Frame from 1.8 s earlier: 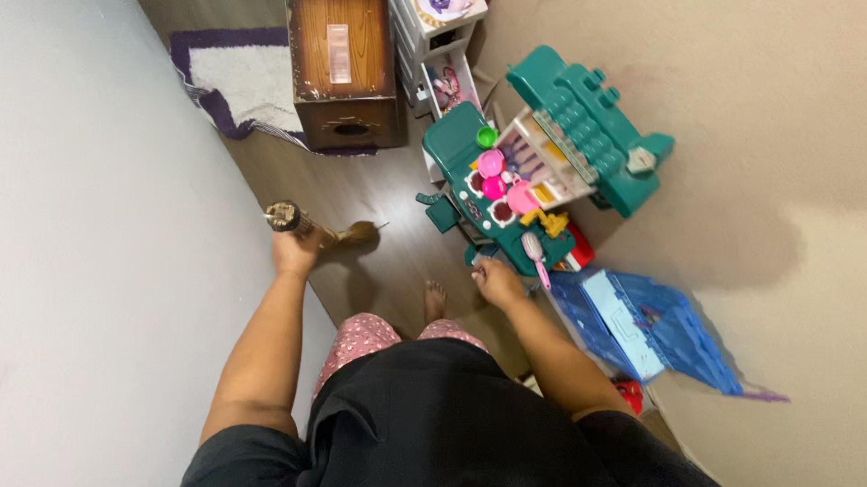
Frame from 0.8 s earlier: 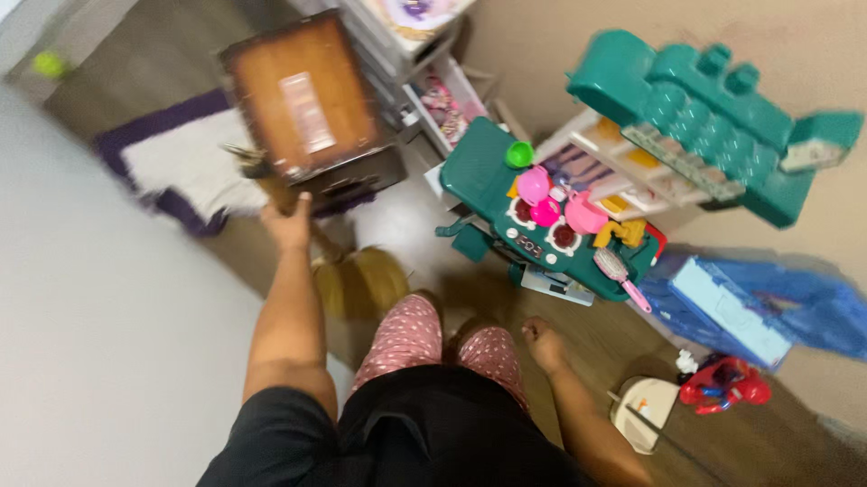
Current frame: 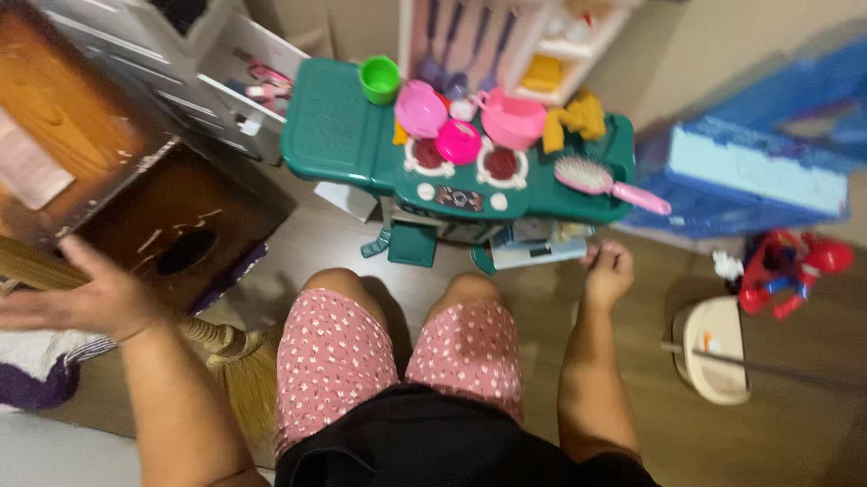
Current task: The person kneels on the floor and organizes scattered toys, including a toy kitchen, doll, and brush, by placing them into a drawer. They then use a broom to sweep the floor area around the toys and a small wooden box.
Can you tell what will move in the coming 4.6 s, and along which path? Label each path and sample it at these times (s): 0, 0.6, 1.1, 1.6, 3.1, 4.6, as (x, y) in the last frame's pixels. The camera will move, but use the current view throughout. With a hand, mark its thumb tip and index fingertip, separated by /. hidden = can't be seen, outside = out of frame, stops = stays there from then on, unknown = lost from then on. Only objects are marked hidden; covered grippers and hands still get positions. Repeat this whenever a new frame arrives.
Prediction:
straw broom: (169, 322) (136, 309) stops
lilac-pink toy pot: (421, 110) (413, 103) (455, 148) (457, 167) (354, 189) hidden
salmon-pink toy pot: (512, 119) (503, 117) (465, 176) (458, 171) (359, 187) (369, 139)
hot pink toy lid: (458, 142) (458, 142) (458, 142) (458, 142) (453, 134) (362, 141)
yellow toy faucet: (574, 122) (574, 122) (574, 122) (573, 123) (318, 191) (332, 146)
left hand: (76, 245)/outside (416, 133)/(407, 111) (444, 192)/(445, 173) (444, 163)/(423, 128) (328, 190)/(319, 164) (338, 134)/(328, 115)
right hand: (610, 244)/(606, 243) (514, 139)/(511, 134) (460, 207)/(467, 196) (537, 167)/(546, 145) (449, 147)/(455, 114) (471, 117)/(482, 101)

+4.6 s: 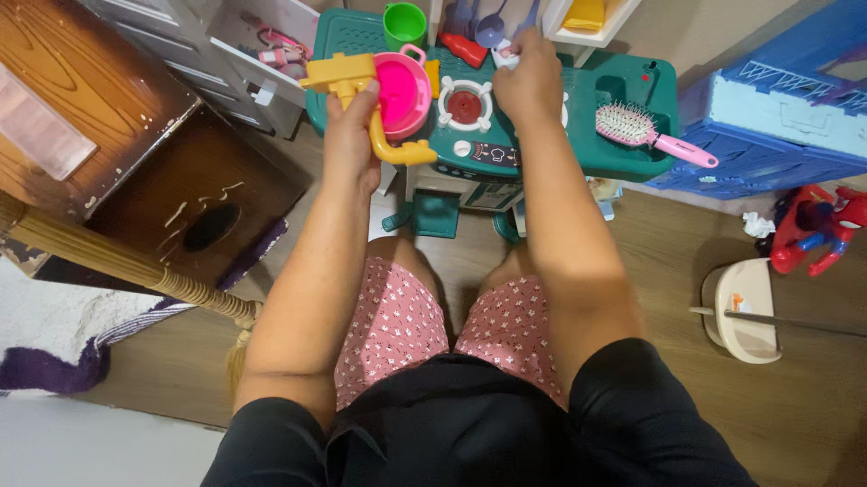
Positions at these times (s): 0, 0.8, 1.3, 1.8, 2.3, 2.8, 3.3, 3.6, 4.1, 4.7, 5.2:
salmon-pink toy pot: (400, 95) (471, 116) (425, 132) (576, 226) (655, 314) (659, 363) (639, 357) (643, 346) stops
hot pink toy lid: (396, 95) (464, 111) (413, 125) (540, 213) hidden hidden hidden hidden hidden hidden hidden
yellow toy faucet: (363, 101) (427, 113) (378, 136) (522, 210) (655, 300) (637, 360) (593, 358) stops
small white toy bottle: (505, 55) (471, 135) (410, 137) (549, 237) (650, 324) (647, 373) (634, 357) (647, 344) stops
pink hairbrush: (652, 135) (652, 135) (646, 133) (656, 253) (673, 319) (666, 385) (653, 379) (675, 361) (628, 215) (659, 231) (701, 345)
blonde doll: (602, 187) (602, 187) (602, 187) (602, 187) (602, 187) (602, 187) (602, 187) (602, 187) (602, 187) (598, 203) (657, 281)
blue and white box: (573, 193) (573, 193) (573, 193) (573, 193) (573, 193) (573, 193) (573, 193) (573, 193) (589, 194) (610, 210) (673, 318)
left hand: (371, 86)/(358, 67) (438, 107)/(427, 85) (391, 122)/(396, 108) (515, 216)/(515, 191) (616, 296)/(594, 260) (610, 291)/(606, 277) (599, 198)/(605, 189) (609, 186)/(619, 175) (621, 161)/(629, 147) stops
right hand: (504, 68)/(517, 48) (457, 155)/(461, 111) (658, 147)/(670, 134) (607, 254)/(589, 244) (625, 313)/(623, 298) (616, 365)/(626, 356) (601, 365)/(609, 364) (615, 348)/(620, 347) (554, 215)/(559, 218) (579, 255)/(576, 259) (646, 364)/(637, 372)

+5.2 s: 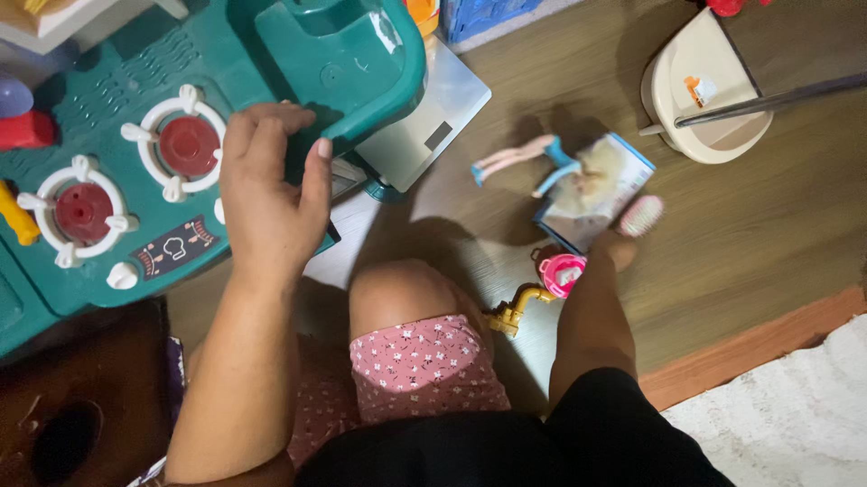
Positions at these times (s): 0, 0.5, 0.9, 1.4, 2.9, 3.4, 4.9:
pink hairbrush: (634, 223) (466, 212) (451, 223) stops
blonde doll: (558, 160) (586, 166) stops
blue and white box: (596, 196) (619, 203) stops
red and white toy: (424, 14) (424, 14) (424, 14) outside (613, 82) stops
flat silver digital scale: (431, 119) (431, 119) (431, 119) (431, 119) (431, 119) (438, 104) (488, 182)
left hand: (322, 146)/(308, 130) (318, 148)/(304, 132) (317, 150)/(302, 124) (316, 149)/(302, 123) (322, 149)/(305, 124) (320, 152)/(302, 127) (313, 167)/(294, 144)
right hand: (615, 227)/(611, 238) (472, 225)/(481, 208) (438, 107)/(445, 94) (413, 27)/(425, 18) (538, 164)/(538, 157) (439, 149)/(440, 154) (517, 225)/(509, 225)

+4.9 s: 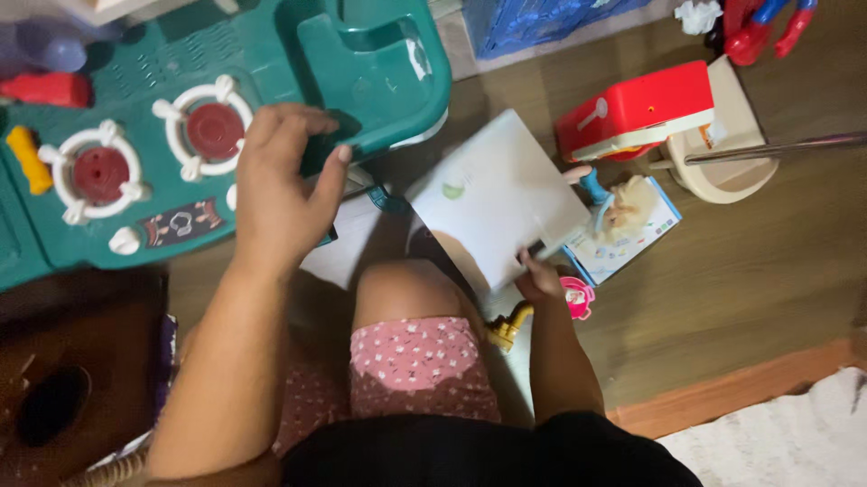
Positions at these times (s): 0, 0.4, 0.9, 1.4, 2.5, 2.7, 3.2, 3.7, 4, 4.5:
teal toy kitchen: (156, 149) (156, 149) (156, 149) (235, 90) (302, 99) (368, 69) (387, 80) (389, 83) (456, 82) (371, 106)
flat silver digital scale: (499, 200) (521, 246) (507, 250) stops
left hand: (341, 156)/(327, 131) (309, 181)/(300, 167) outside (25, 199)/(46, 172) (105, 207)/(137, 170) (162, 194)/(176, 154) (14, 215)/(59, 156) (77, 198)/(115, 158) (166, 185)/(187, 150) (181, 193)/(204, 164)
right hand: (522, 246)/(514, 246) (540, 290)/(537, 289) (515, 133)/(516, 127) (487, 29)/(497, 8) (565, 58)/(580, 28) (610, 55)/(605, 30) (612, 52)/(599, 18) (634, 24)/(628, 4) (678, 27)/(670, 11) (396, 104)/(409, 51)

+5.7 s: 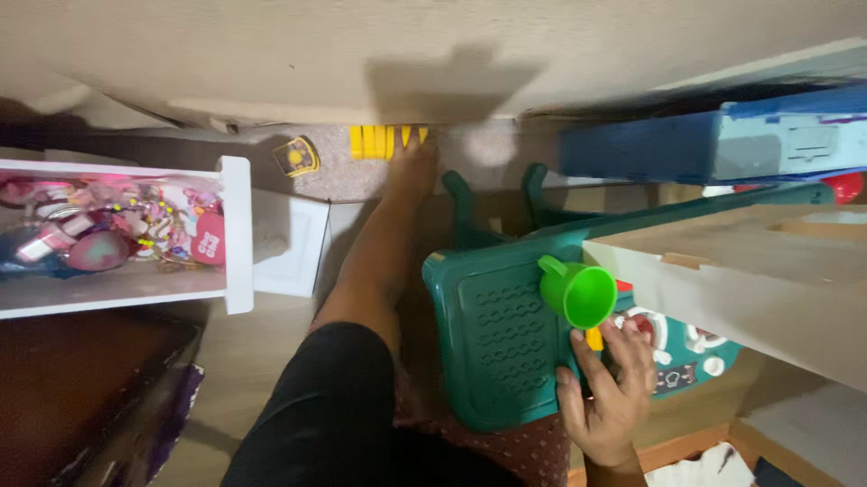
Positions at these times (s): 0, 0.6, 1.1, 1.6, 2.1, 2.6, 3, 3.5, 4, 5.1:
yellow ridged plastic toy: (387, 139) (367, 149) (364, 146) (373, 163) (365, 160) (107, 226) (124, 220) (97, 224) stops
small yellow toy basket: (297, 157) (297, 157) (297, 157) (297, 157) (297, 157) (297, 157) (297, 157) (310, 172) (330, 194) outside
white plastic drawer with trinkets: (115, 233) (115, 233) (115, 233) (115, 233) (115, 233) (115, 233) (115, 233) (115, 233) (115, 233) (113, 199)
left hand: (434, 159)/(433, 141) (409, 156)/(356, 118) (411, 165)/(343, 120) (399, 189)/(357, 132) (403, 186)/(363, 134) (202, 233)/(50, 207) (250, 224)/(157, 199) (306, 156)/(297, 141) (352, 207)/(316, 175) (259, 222)/(263, 200)

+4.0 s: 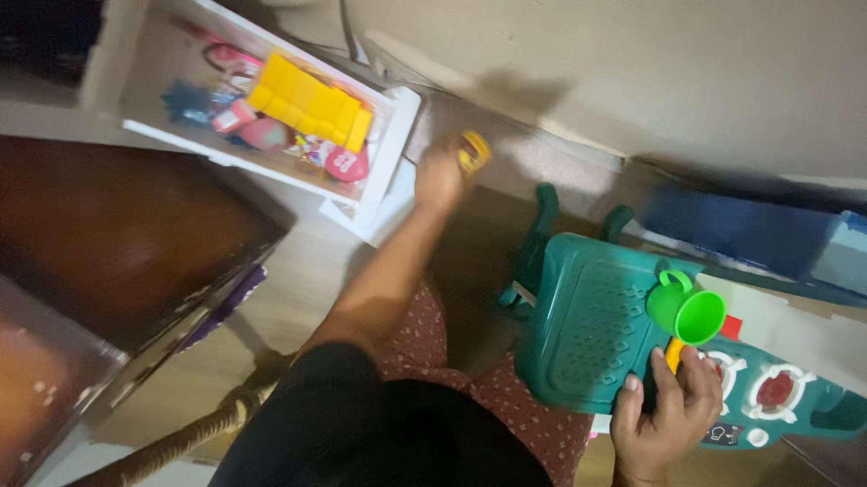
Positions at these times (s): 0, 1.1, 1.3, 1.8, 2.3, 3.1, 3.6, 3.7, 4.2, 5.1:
small yellow toy basket: (471, 152) (241, 370) (241, 370) hidden hidden hidden hidden hidden hidden hidden
white plastic drawer with trinkets: (268, 108) (282, 89) (259, 76) (209, 80) (188, 79) (188, 79) (188, 79) (188, 79) hidden hidden
white square panel with knob: (379, 206) (379, 206) (379, 206) (379, 206) (379, 206) (399, 206) (362, 150) (277, 132) (132, 49) (151, 69)
left hand: (464, 174)/(448, 135) (392, 154)/(396, 139) (363, 133)/(354, 104) (250, 103)/(228, 80) (301, 131)/(267, 112) (380, 200)/(377, 188) (372, 184)/(355, 174) (325, 162)/(295, 158) (176, 52)/(145, 49) (183, 52)/(114, 12)

